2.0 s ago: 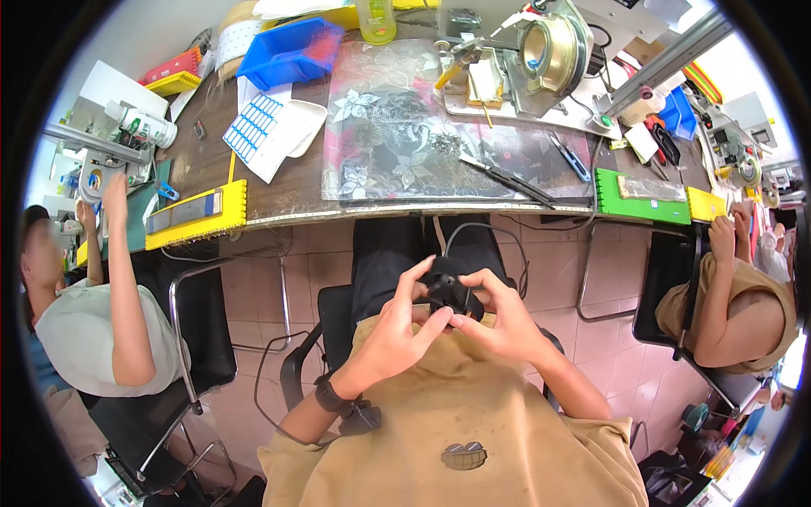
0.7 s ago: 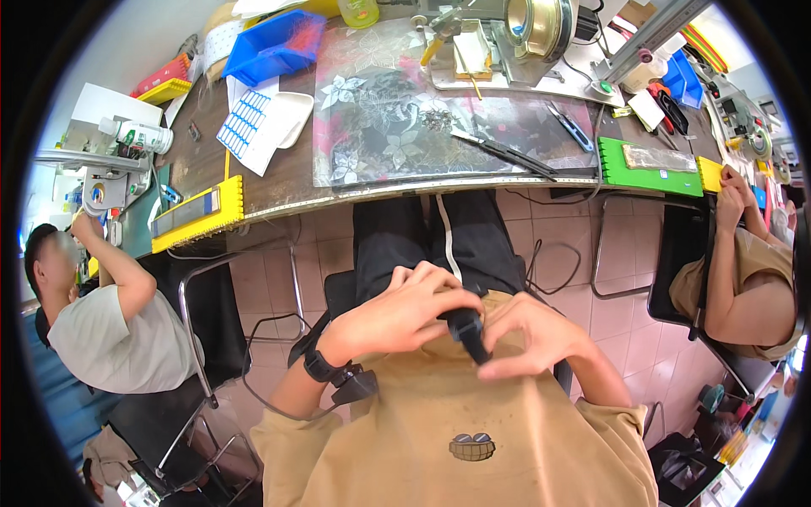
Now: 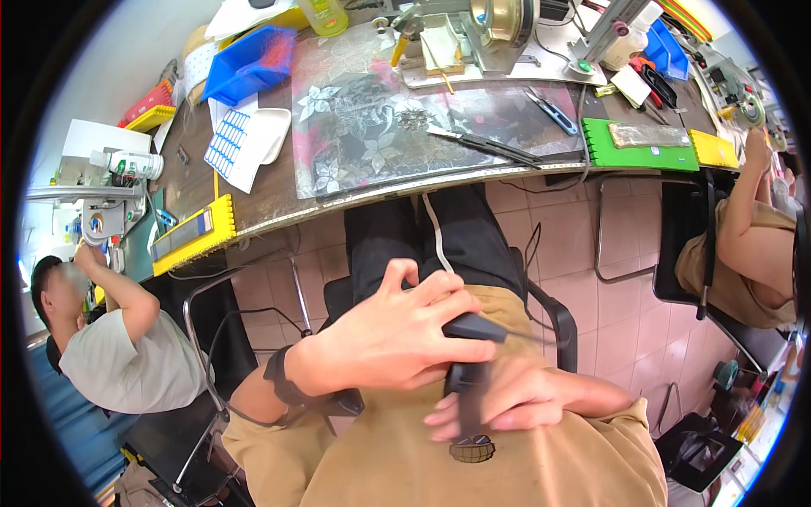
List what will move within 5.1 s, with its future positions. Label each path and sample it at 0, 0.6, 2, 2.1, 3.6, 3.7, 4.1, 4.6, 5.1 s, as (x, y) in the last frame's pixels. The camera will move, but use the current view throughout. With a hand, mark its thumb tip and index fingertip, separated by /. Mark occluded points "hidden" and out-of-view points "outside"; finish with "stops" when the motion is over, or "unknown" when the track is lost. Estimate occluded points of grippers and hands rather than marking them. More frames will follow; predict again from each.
left hand: (443, 356)/(477, 350) (420, 310)/(392, 253) (469, 396)/(476, 384) (467, 399)/(475, 387) (440, 309)/(467, 317) (467, 370)/(480, 309) (480, 366)/(474, 327) (449, 343)/(425, 316) (430, 328)/(422, 330)
right hand: (492, 415)/(446, 423) (452, 324)/(397, 262) (418, 341)/(434, 176) (412, 342)/(434, 170) (298, 368)/(304, 352) (330, 222)/(317, 205) (349, 210)/(345, 203) (347, 226)/(349, 224) (359, 242)/(363, 237)

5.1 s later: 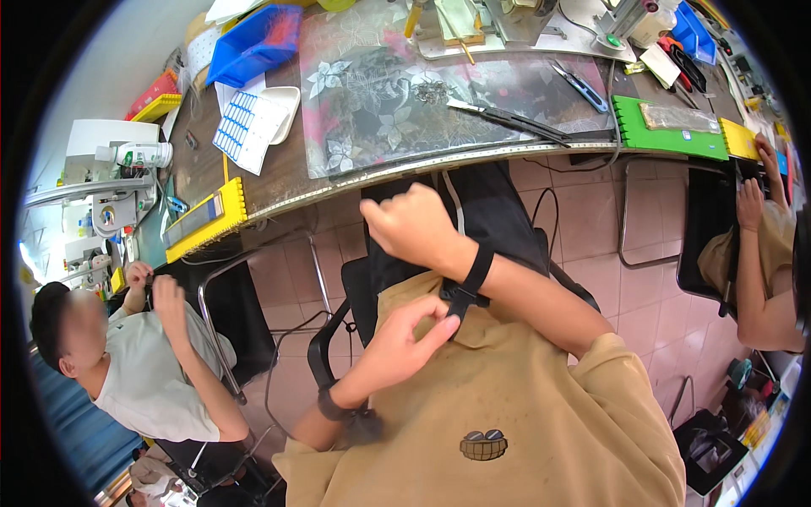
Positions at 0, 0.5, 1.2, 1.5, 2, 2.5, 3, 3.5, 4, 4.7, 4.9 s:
left hand: (450, 315)/(442, 316) (457, 297)/(449, 327) (451, 330)/(443, 313) (455, 341)/(446, 288) (459, 344)/(449, 296) (455, 364)/(442, 311) (450, 349)/(442, 303) (416, 335)/(422, 330) (416, 340)/(421, 331) (438, 317)/(433, 296) (447, 291)/(452, 267)
right hand: (376, 222)/(381, 216) (371, 297)/(375, 292) (369, 293)/(374, 290) (370, 300)/(375, 299) (366, 302)/(364, 296) (365, 315)/(364, 310) (361, 299)/(350, 295) (366, 281)/(360, 280) (370, 290)/(367, 286) (371, 307)/(370, 301) (364, 310)/(360, 301)

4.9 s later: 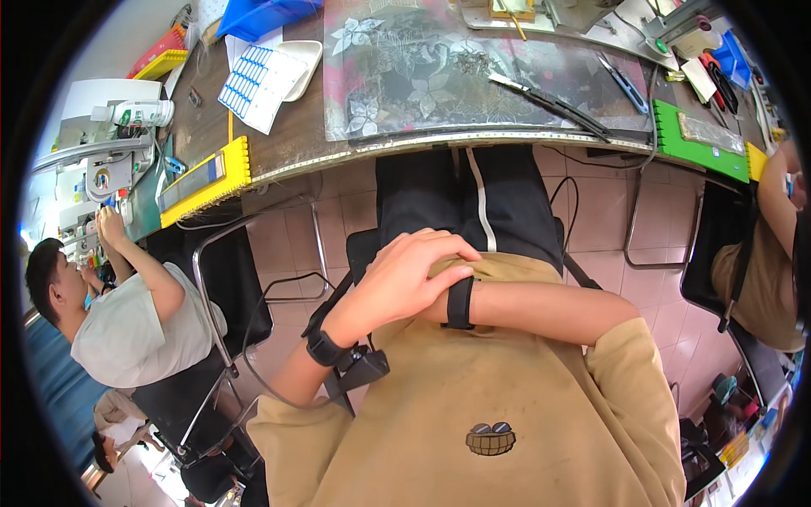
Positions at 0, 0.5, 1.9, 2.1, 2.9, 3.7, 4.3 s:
left hand: (467, 275)/(473, 250) (363, 197)/(373, 197) (353, 258)/(348, 248) (348, 282)/(343, 274) (337, 305)/(328, 319) (485, 262)/(492, 217) (549, 305)/(598, 291)
right hand: (370, 287)/(366, 277) (550, 189)/(529, 187) unknown

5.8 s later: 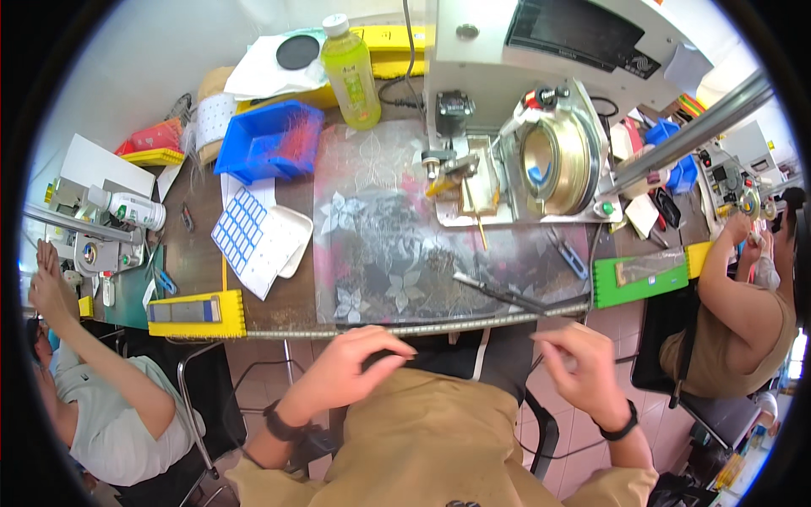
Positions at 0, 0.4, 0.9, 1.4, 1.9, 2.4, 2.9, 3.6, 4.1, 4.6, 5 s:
left hand: (399, 359)/(409, 350) (366, 309)/(373, 309) (466, 384)/(470, 356) (527, 428)/(542, 390) (455, 354)/(459, 347) (415, 290)/(415, 285) (409, 289)/(408, 284) (441, 334)/(438, 327) (394, 256)/(394, 243) (444, 202)/(449, 143) (435, 157)/(446, 149)
right hand: (543, 348)/(540, 341) (600, 325)/(597, 317) (550, 333)/(538, 332) (484, 361)/(480, 351) (520, 316)/(512, 312) (464, 309)/(450, 284) unknown

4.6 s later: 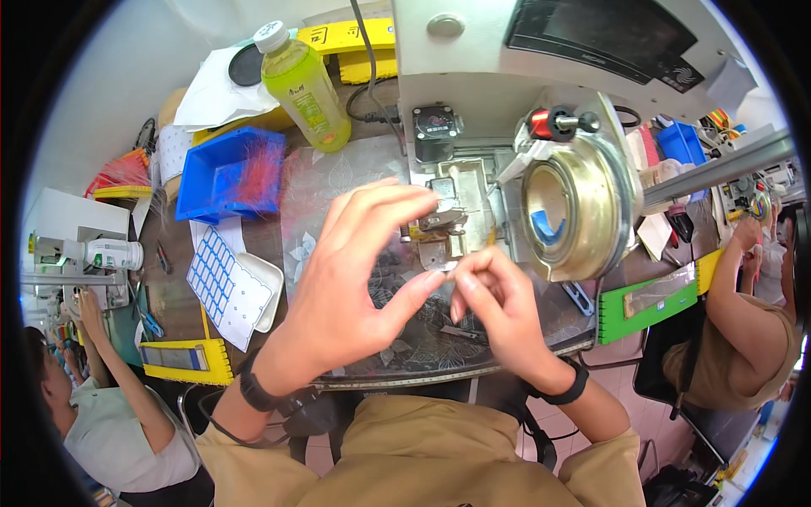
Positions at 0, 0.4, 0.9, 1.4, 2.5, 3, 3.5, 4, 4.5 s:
blue thread snips: (577, 297) (577, 297) (563, 306) (495, 303) (684, 416) (626, 439) (637, 414) (480, 302) (484, 266)
left hand: (421, 262)/(423, 188) (406, 209)/(419, 201) (434, 255)/(445, 251) (430, 257)/(440, 253) (393, 225)/(393, 223) (365, 224)/(363, 213) (383, 217)/(381, 206) (432, 263)/(444, 262) (432, 268)/(447, 263)
right hand: (461, 282)/(453, 282) (524, 326)/(525, 316) (564, 310)/(566, 307) (493, 318)/(478, 302) (699, 412)/(694, 402) (625, 433)/(615, 433) (640, 411)/(626, 406) (494, 287)/(442, 327) (499, 237)/(440, 295)

